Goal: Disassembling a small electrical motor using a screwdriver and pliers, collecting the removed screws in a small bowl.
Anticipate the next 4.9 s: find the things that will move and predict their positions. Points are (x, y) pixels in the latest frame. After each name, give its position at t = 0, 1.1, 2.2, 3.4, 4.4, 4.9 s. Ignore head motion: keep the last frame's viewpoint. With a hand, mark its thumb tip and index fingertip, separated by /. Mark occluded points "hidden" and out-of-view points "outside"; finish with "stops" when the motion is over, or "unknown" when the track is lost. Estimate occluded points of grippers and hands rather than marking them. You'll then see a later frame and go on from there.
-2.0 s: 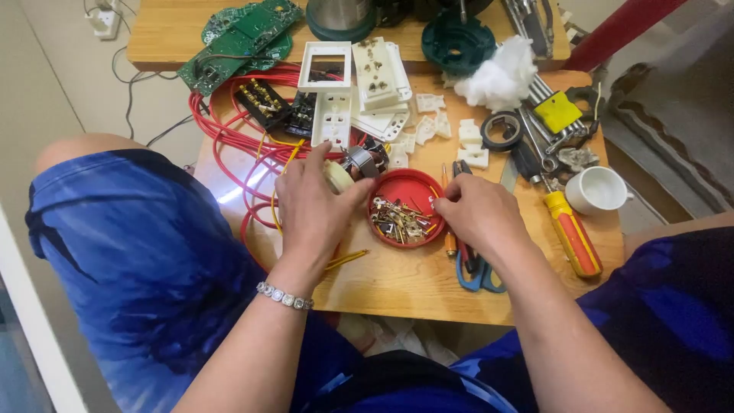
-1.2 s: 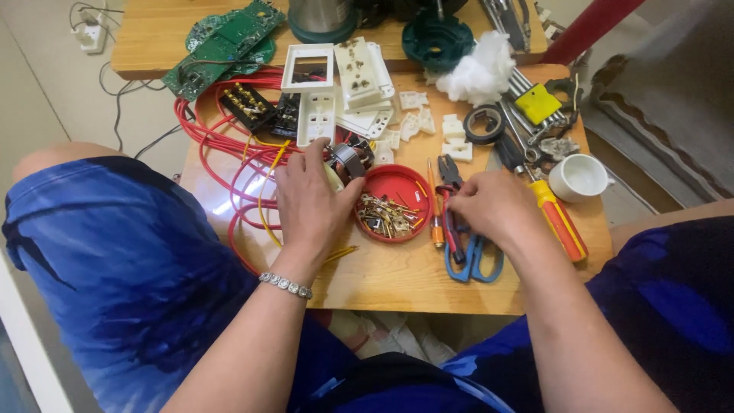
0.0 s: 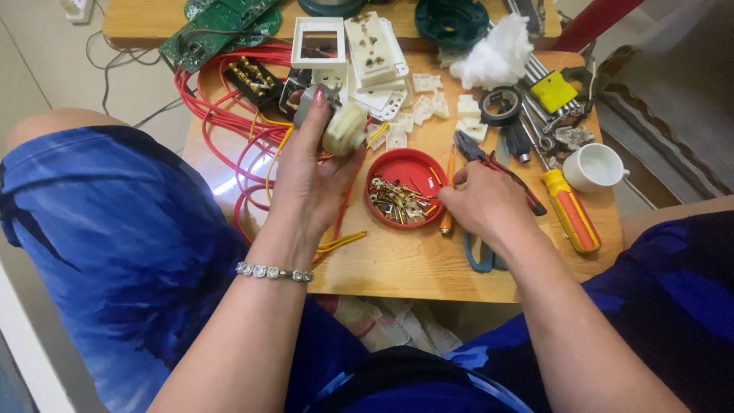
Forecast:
small electric motor with cream plastic end: (327, 117) (342, 122) (345, 119) (359, 121) stops
thin orange screwdriver: (448, 195) (468, 193) (419, 154) (434, 170) (435, 166) (431, 164)
left hand: (318, 90)/(324, 107) (349, 88)/(339, 115) (372, 101)/(342, 104) (398, 111)/(361, 111) stops
right hand: (448, 193)/(457, 188) (470, 186)/(457, 166) (436, 169)/(415, 162) (444, 170)/(426, 170) (451, 166)/(435, 161) (429, 185)/(429, 158)

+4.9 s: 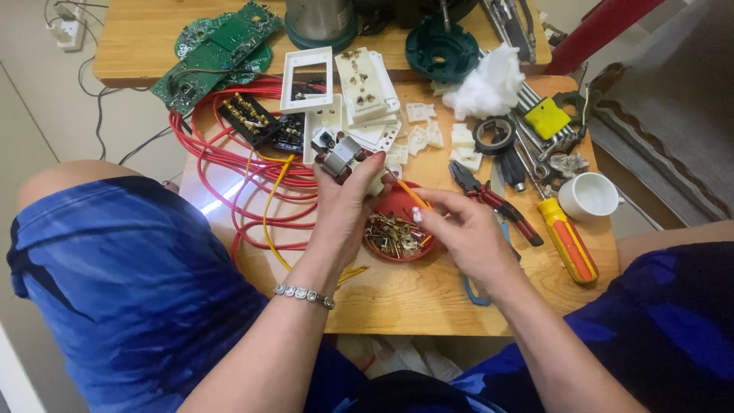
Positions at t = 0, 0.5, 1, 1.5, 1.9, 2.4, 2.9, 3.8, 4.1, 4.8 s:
small electric motor with cream plastic end: (346, 159) (346, 159) (349, 158) (350, 155) (351, 157) (350, 159) (350, 154) (364, 151) (367, 149) (347, 153)
thin orange screwdriver: (417, 200) (419, 200) (420, 201) (421, 201) (424, 208) (417, 201) (421, 195) (439, 185) (439, 184) (412, 195)
left hand: (387, 152)/(346, 149) (387, 154)/(346, 147) (390, 154)/(352, 149) (394, 154)/(349, 146) (393, 156)/(348, 147) (391, 159)/(347, 149) (382, 147)/(344, 144) (407, 153)/(354, 129) (405, 156)/(354, 129) (381, 139)/(324, 144)
right hand: (417, 217)/(416, 192) (414, 216)/(417, 201) (417, 222)/(418, 196) (426, 223)/(420, 194) (429, 214)/(420, 204) (429, 210)/(416, 203) (436, 202)/(425, 187) (414, 191)/(406, 189) (409, 194)/(409, 188) (427, 207)/(414, 193)

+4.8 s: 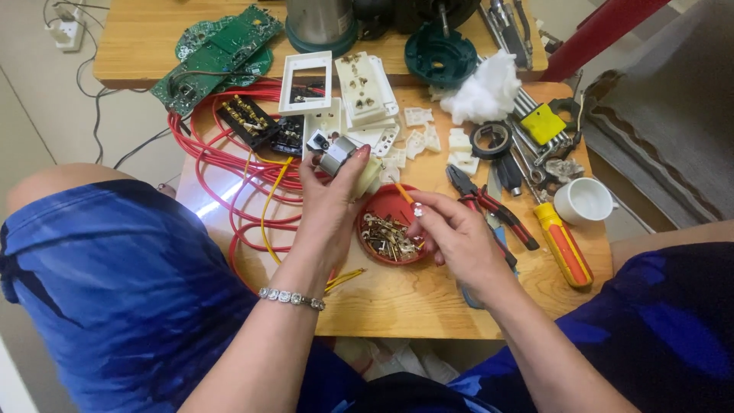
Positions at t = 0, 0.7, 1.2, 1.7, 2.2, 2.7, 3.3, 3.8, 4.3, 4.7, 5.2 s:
small electric motor with cream plastic end: (343, 158) (343, 161) (347, 160) (349, 154) (351, 156) (353, 159) (355, 160) (366, 163) (359, 163) (349, 150) (340, 153)
thin orange screwdriver: (408, 200) (406, 203) (408, 203) (414, 203) (418, 208) (420, 211) (425, 201) (426, 195) (428, 204) (443, 198) (413, 201)
left hand: (377, 144)/(320, 149) (392, 143)/(322, 147) (393, 151)/(327, 149) (394, 157)/(328, 136) (405, 161)/(328, 136) (402, 162)/(327, 135) (404, 165)/(330, 135) (416, 180)/(344, 131) (408, 175)/(335, 128) (389, 150)/(340, 140) (354, 141)/(358, 148)
right hand: (423, 212)/(411, 198) (420, 212)/(408, 201) (424, 212)/(410, 201) (429, 214)/(415, 202) (421, 226)/(421, 203) (421, 228)/(421, 207) (430, 217)/(427, 205) (398, 204)/(397, 197) (405, 216)/(409, 209) (428, 211)/(424, 193) (420, 221)/(411, 199)

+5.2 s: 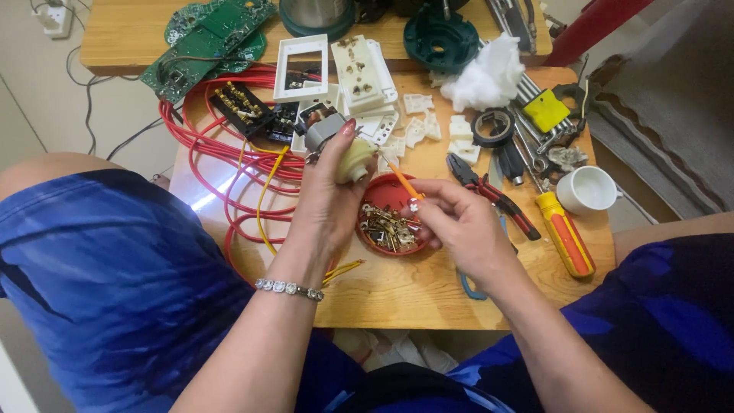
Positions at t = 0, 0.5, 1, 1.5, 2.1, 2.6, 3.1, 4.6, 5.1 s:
thin orange screwdriver: (411, 189) (413, 185) (414, 182) (422, 191) (417, 175) (414, 178) (412, 183) (420, 192) (415, 188)
left hand: (349, 126)/(353, 134) (361, 126)/(341, 125) (357, 123)/(336, 119) (358, 124)/(338, 119) (376, 125)/(341, 118) (375, 131)/(337, 123) (375, 134)/(340, 128) stops
right hand: (418, 209)/(408, 187) (422, 199)/(410, 183) (426, 195)/(413, 179) (430, 191)/(411, 175) (430, 190)/(423, 173) (425, 196)/(418, 181) (419, 198)/(408, 184) (422, 214)/(421, 186) (415, 205)/(413, 175)

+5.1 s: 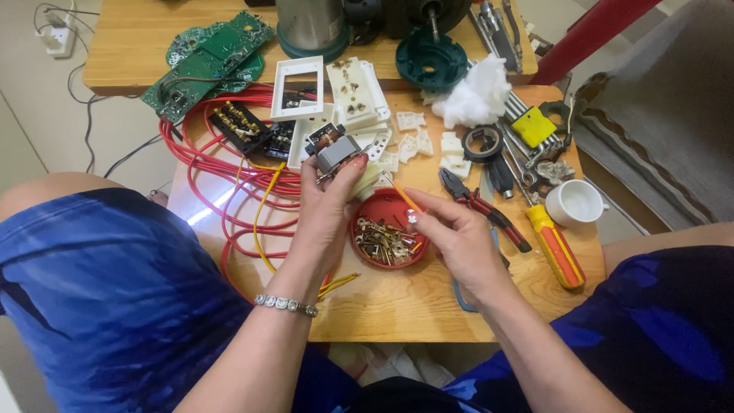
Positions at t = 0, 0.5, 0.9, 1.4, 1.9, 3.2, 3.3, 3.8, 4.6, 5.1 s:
small electric motor with cream plastic end: (341, 156) (342, 155) (339, 153) (339, 155) (338, 158) (336, 157) (335, 157) (356, 163) (352, 164) (341, 156)
thin orange screwdriver: (411, 203) (411, 206) (420, 218) (420, 210) (412, 207) (420, 207) (411, 202) (434, 188) (423, 199) (439, 191)
left hand: (372, 154)/(336, 147) (372, 157)/(335, 147) (370, 151)/(335, 145) (371, 153)/(338, 146) (370, 155)/(336, 149) (375, 158)/(333, 149) (373, 156)/(333, 149) (397, 173)/(357, 151) (397, 169)/(342, 146) (354, 149)/(336, 141)
right hand: (411, 220)/(409, 190) (414, 219)/(410, 197) (419, 219)/(408, 186) (427, 206)/(412, 186) (423, 212)/(409, 194) (417, 227)/(414, 193) (412, 219)/(409, 199) (412, 198)/(403, 195) (403, 215)/(404, 206) (420, 203)/(418, 197)

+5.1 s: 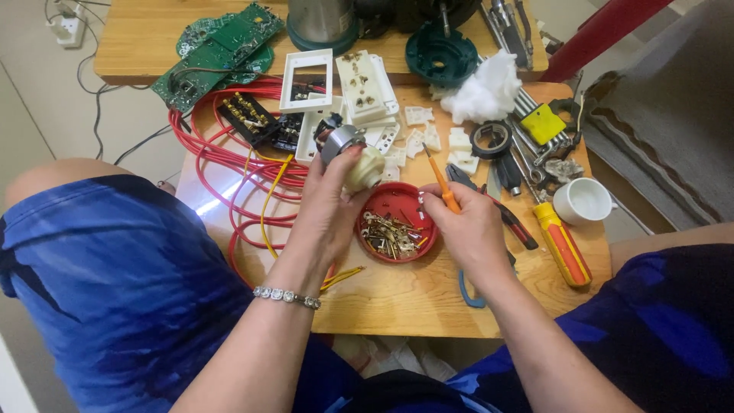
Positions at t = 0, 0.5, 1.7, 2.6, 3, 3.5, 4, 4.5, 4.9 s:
small electric motor with cream plastic end: (347, 151) (332, 149) (335, 158) (336, 157) (340, 161) (341, 162) (343, 157) stops
thin orange screwdriver: (445, 188) (407, 191) (402, 189) (402, 190) (406, 196) (416, 209) (421, 216) (423, 224) (425, 217)
left hand: (361, 144)/(343, 137) (338, 130)/(340, 135) (349, 144)/(335, 147) (355, 141)/(344, 145) (367, 145)/(350, 146) stops
right hand: (426, 200)/(424, 194) (419, 204)/(407, 184) (420, 202)/(407, 183) (417, 202)/(405, 184) (421, 203)/(409, 189) (423, 204)/(408, 212) (417, 196)/(399, 202) (414, 208)/(395, 202) (422, 205)/(407, 190)

